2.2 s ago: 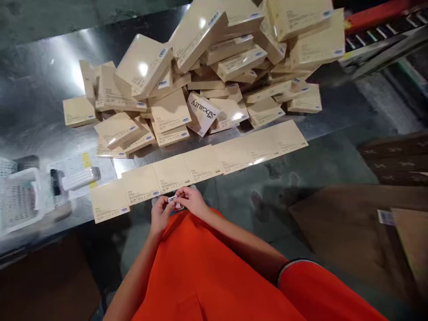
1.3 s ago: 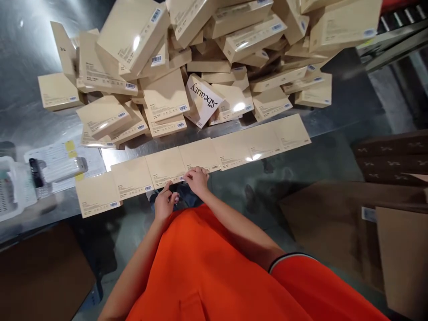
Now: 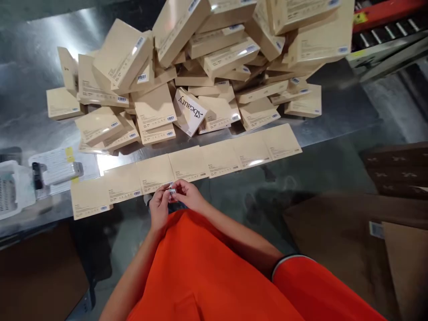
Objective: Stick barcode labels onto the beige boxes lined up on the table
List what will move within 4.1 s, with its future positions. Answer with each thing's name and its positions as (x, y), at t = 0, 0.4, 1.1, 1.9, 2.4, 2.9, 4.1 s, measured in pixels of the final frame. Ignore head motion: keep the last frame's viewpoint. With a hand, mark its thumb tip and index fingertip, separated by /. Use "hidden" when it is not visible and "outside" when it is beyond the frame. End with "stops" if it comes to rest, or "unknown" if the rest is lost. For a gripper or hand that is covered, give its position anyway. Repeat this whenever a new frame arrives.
strip of barcode labels: (171, 192) (189, 195) (196, 197) (195, 196) (196, 195) (206, 221) (234, 190)
left hand: (168, 190)/(171, 191) (190, 193)/(188, 196) (196, 190)/(192, 199) (194, 190)/(192, 199) (194, 188)/(195, 194) (206, 215)/(201, 215) (234, 184)/(228, 193)
right hand: (172, 194)/(173, 189) (192, 193)/(190, 191) (208, 175)/(207, 177) (203, 174)/(207, 175) (203, 181)/(203, 179) unknown

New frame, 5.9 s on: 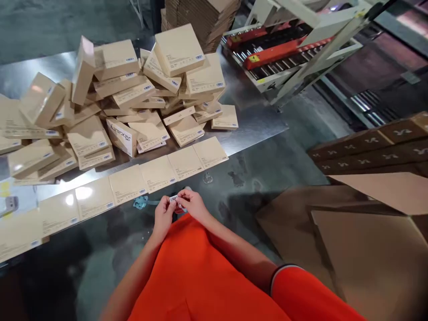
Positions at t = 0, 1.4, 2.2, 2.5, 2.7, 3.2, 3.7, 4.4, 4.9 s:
strip of barcode labels: (176, 203) (192, 188) (201, 176) (214, 168) (219, 165) (227, 170) (221, 174) stops
small barcode label: hidden hidden hidden (211, 165) (217, 162) (222, 162) stops
left hand: (174, 200)/(171, 206) (190, 184)/(187, 190) (198, 170)/(199, 176) (213, 165)/(208, 166) (220, 163)/(216, 169) (225, 163)/(222, 173) (218, 171)/(217, 174) stops
right hand: (176, 198)/(177, 200) (201, 170)/(201, 173) (203, 166)/(202, 165) (215, 164)/(211, 164) (221, 161)/(218, 163) (226, 159)/(226, 163) (227, 161)/(228, 162) stops

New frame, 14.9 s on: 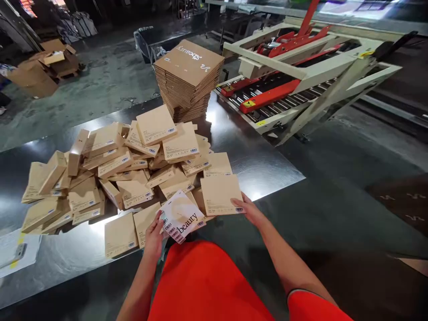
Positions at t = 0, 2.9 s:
strip of barcode labels: (171, 231) (132, 245)
beige box with beauty logo: (182, 215) (149, 222)
flat beige box: (221, 193) (214, 199)
flat beige box: (200, 203) (183, 212)
left hand: (164, 219)/(163, 213) (131, 237)/(128, 244)
right hand: (230, 198)/(230, 196) (181, 216)/(185, 200)

